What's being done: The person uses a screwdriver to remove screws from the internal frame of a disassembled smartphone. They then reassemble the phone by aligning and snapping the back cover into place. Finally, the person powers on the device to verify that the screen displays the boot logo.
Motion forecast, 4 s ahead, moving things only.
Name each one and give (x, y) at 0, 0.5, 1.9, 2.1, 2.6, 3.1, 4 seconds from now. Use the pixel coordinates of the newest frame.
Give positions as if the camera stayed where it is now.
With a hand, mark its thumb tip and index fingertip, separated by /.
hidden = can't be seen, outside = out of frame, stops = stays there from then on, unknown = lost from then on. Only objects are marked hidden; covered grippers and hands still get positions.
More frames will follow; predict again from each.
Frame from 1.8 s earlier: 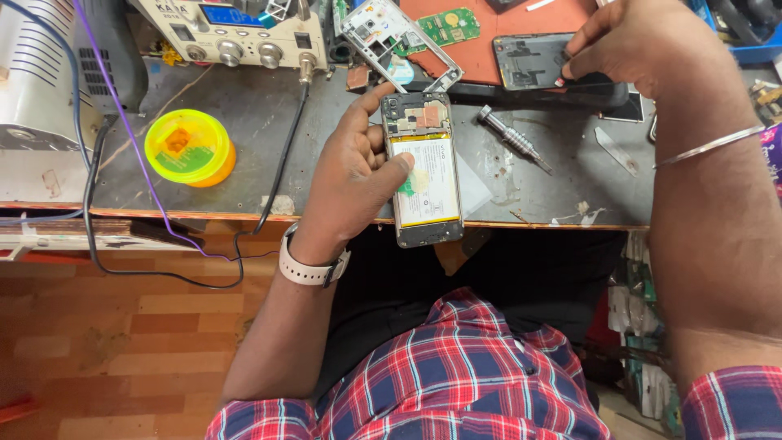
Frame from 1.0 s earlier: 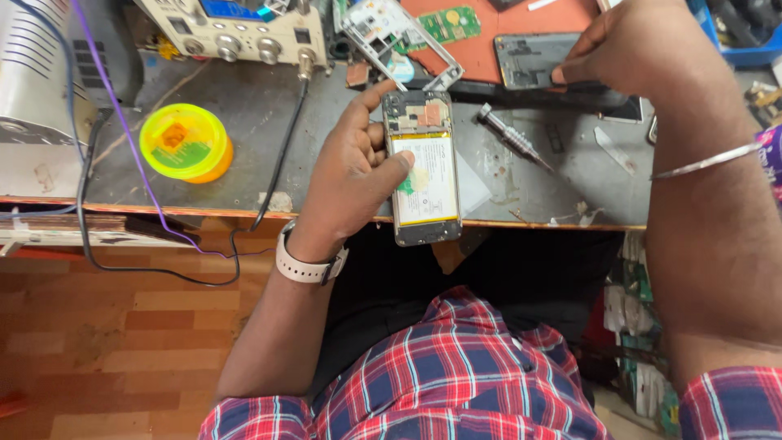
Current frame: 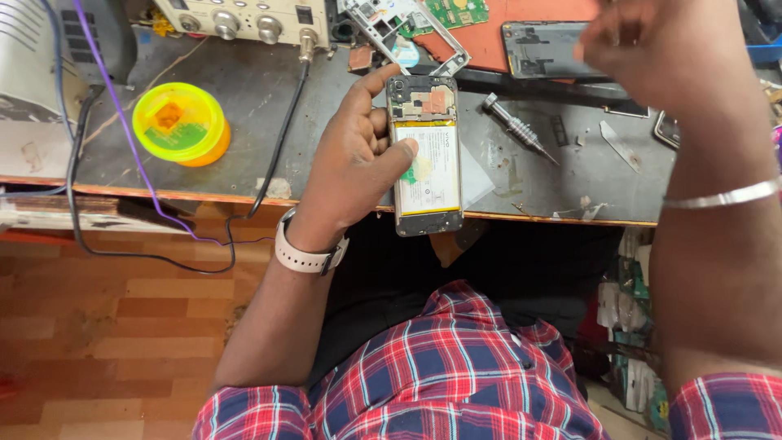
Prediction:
Vivo smartphone: (425, 155) (427, 157) (411, 289) (410, 286) (422, 294) (424, 294) (417, 343)
dark phone back cover: (562, 50) (547, 47) (458, 304) (451, 302) (463, 308) (468, 306) (503, 269)
left hand: (410, 147)/(395, 70) (412, 148)/(398, 72) (430, 255)/(410, 267) (430, 252)/(409, 266) (442, 264)/(423, 273) (446, 264)/(424, 273) (392, 307)/(443, 296)
right hand: (582, 60)/(593, 51) (540, 20)/(539, 12) (492, 280)/(476, 264) (480, 305)/(464, 288) (473, 276)/(468, 276) (477, 283)/(463, 275) (522, 283)/(493, 258)

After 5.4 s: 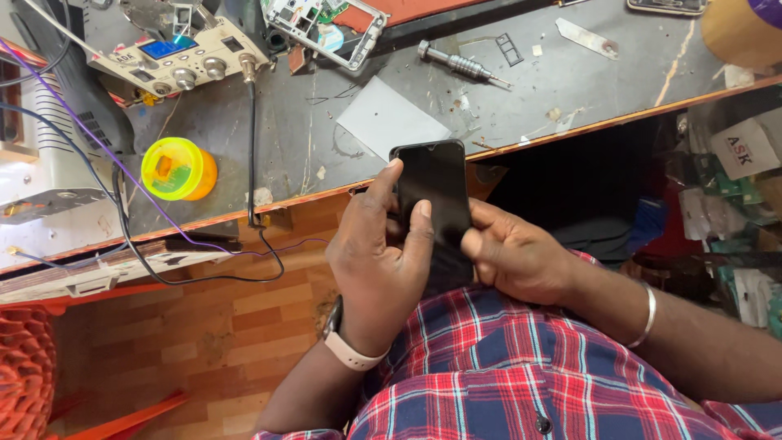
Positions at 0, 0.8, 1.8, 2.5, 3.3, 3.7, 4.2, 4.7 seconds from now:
Vivo smartphone: (434, 214) (431, 241) (453, 249) (443, 207) (417, 188) (428, 182) (420, 145) (420, 129)
left hand: (426, 207)/(394, 161) (432, 194)/(422, 184) (424, 251)/(407, 228) (404, 216)/(388, 197) (403, 197)/(381, 176) (398, 183)/(376, 161) (411, 173)/(397, 148) (399, 145)/(381, 125)
right hand: (460, 243)/(432, 203) (452, 284)/(426, 249) (482, 270)/(490, 227) (510, 185)/(517, 171) (463, 195)/(438, 172) (472, 182)/(474, 131) (457, 150)/(445, 97) (475, 91)/(479, 49)

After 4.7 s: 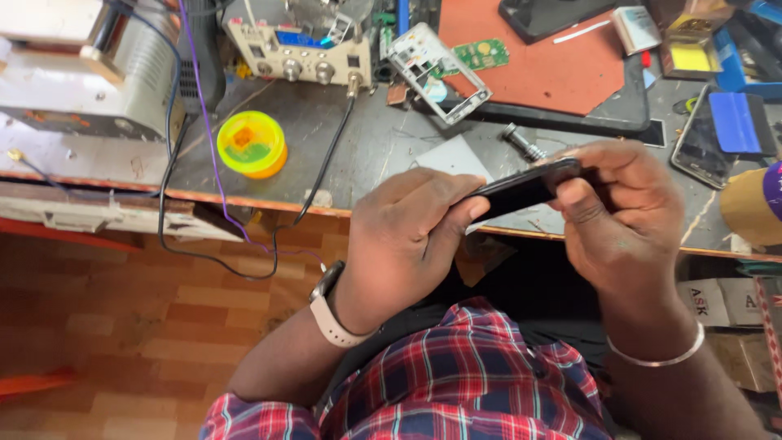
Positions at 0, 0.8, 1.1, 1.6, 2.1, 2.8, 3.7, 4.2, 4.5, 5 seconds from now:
Vivo smartphone: (507, 196) (503, 188) (500, 176) (512, 169) (531, 170) (494, 177) (487, 214) (492, 219) stops
left hand: (490, 203)/(483, 181) (494, 200)/(492, 184) (465, 184)/(458, 162) (489, 193)/(477, 148) (515, 195)/(508, 150) (473, 187)/(462, 160) (470, 210)/(481, 189) (471, 215)/(495, 189) stops
right hand: (560, 182)/(574, 152) (512, 186)/(514, 173) (530, 172)/(541, 160) (538, 168)/(550, 157) (563, 159)/(581, 153) (530, 176)/(542, 164) (498, 199)/(461, 213) (500, 203)/(462, 214) (504, 200)/(462, 212) (507, 208)/(465, 223)

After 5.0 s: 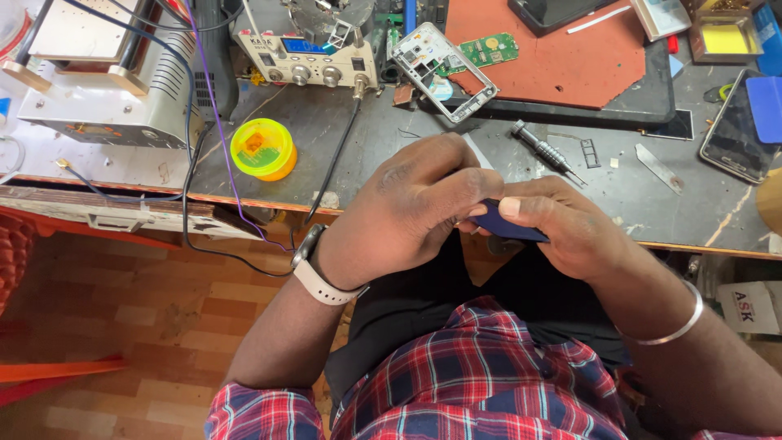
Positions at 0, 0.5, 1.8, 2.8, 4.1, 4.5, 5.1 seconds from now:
Vivo smartphone: (499, 219) (489, 186) (451, 208) (456, 208) (463, 159) (469, 150) (447, 163)
left hand: (473, 214)/(497, 188) (474, 170)/(454, 115) (427, 173)/(436, 159) (437, 176)/(442, 164) (461, 141)/(422, 85) (464, 134)/(432, 79) (443, 150)/(421, 86)
right hand: (515, 207)/(474, 221) (543, 173)/(472, 187) (485, 240)/(494, 202) (491, 244)/(501, 192) (607, 163)/(612, 154) (617, 152)/(610, 145) (600, 158)/(614, 138)

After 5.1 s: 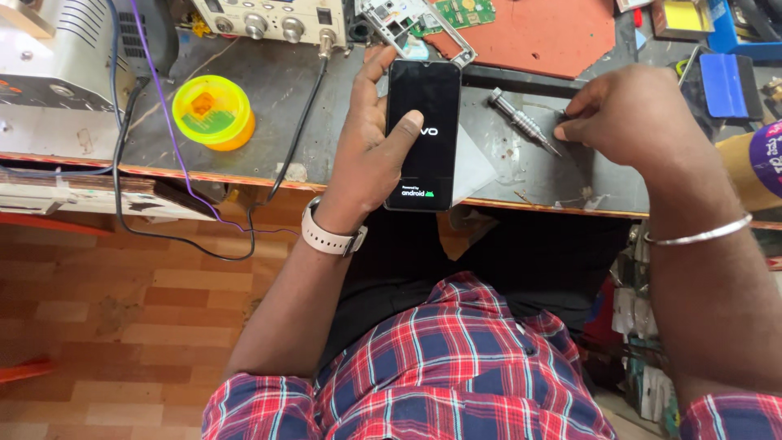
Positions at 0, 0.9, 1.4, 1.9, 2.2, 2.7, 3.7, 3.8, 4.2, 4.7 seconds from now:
Vivo smartphone: (422, 134) (422, 137) (423, 136) (426, 139) (426, 144) (426, 134) (425, 123) (425, 121) (421, 117) (422, 115)
black SIM tray: hidden hidden (566, 128) (497, 134) (436, 139) (443, 132) (449, 112) stops
small SIM card: hidden hidden hidden hidden hidden hidden (457, 133) (452, 133) (452, 124) (440, 121)
left hand: (418, 120)/(394, 48) (418, 121)/(391, 51) (421, 121)/(394, 50) (434, 126)/(438, 127) (435, 125)/(438, 133) (441, 127)/(440, 128) (441, 111)/(441, 108) (441, 109)/(441, 106) (438, 106)/(437, 100) (438, 108)/(441, 98)
right hand: (566, 132)/(578, 113) (572, 136)/(573, 123) (572, 143)/(574, 115) (520, 121)/(517, 111) (451, 147)/(436, 138) (587, 146)/(586, 127) (480, 127)/(474, 119) (477, 125)/(471, 119) (480, 113)/(472, 107) (461, 126)/(464, 116)

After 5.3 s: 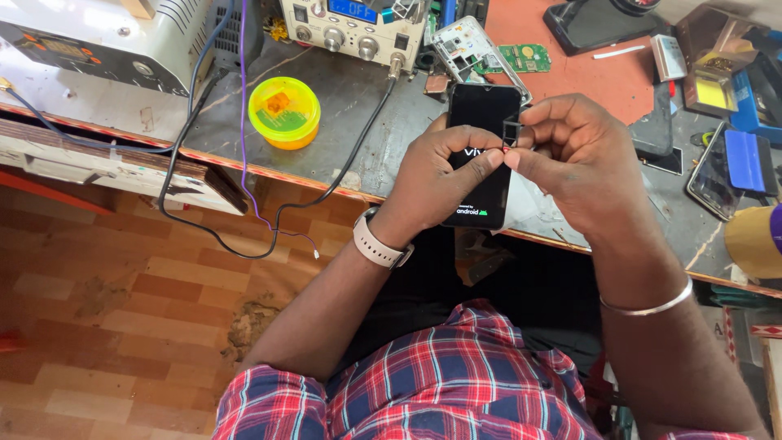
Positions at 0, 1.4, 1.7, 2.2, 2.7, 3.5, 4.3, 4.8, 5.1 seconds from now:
Vivo smartphone: (480, 155) (518, 182) (515, 187) (517, 200) (518, 205) (511, 197) (627, 125) (647, 80) hidden
black SIM tray: (511, 136) (553, 168) (547, 173) (547, 186) (556, 188) hidden hidden hidden hidden
small SIM card: (506, 149) (544, 175) hidden hidden hidden hidden hidden hidden hidden
left hand: (496, 159)/(497, 149) (499, 182)/(493, 182) (490, 187)/(488, 184) (489, 193)/(489, 193) (492, 201)/(490, 195) (486, 197)/(487, 189) (481, 170)/(466, 156) (479, 178)/(465, 159) (474, 158)/(459, 141)
right hand: (510, 158)/(525, 121) (551, 181)/(579, 161) (544, 185)/(561, 171) (547, 200)/(560, 184) (549, 199)/(557, 177) (530, 207)/(536, 186) (654, 147)/(631, 150) (600, 248)/(629, 210) (526, 329)/(538, 298)

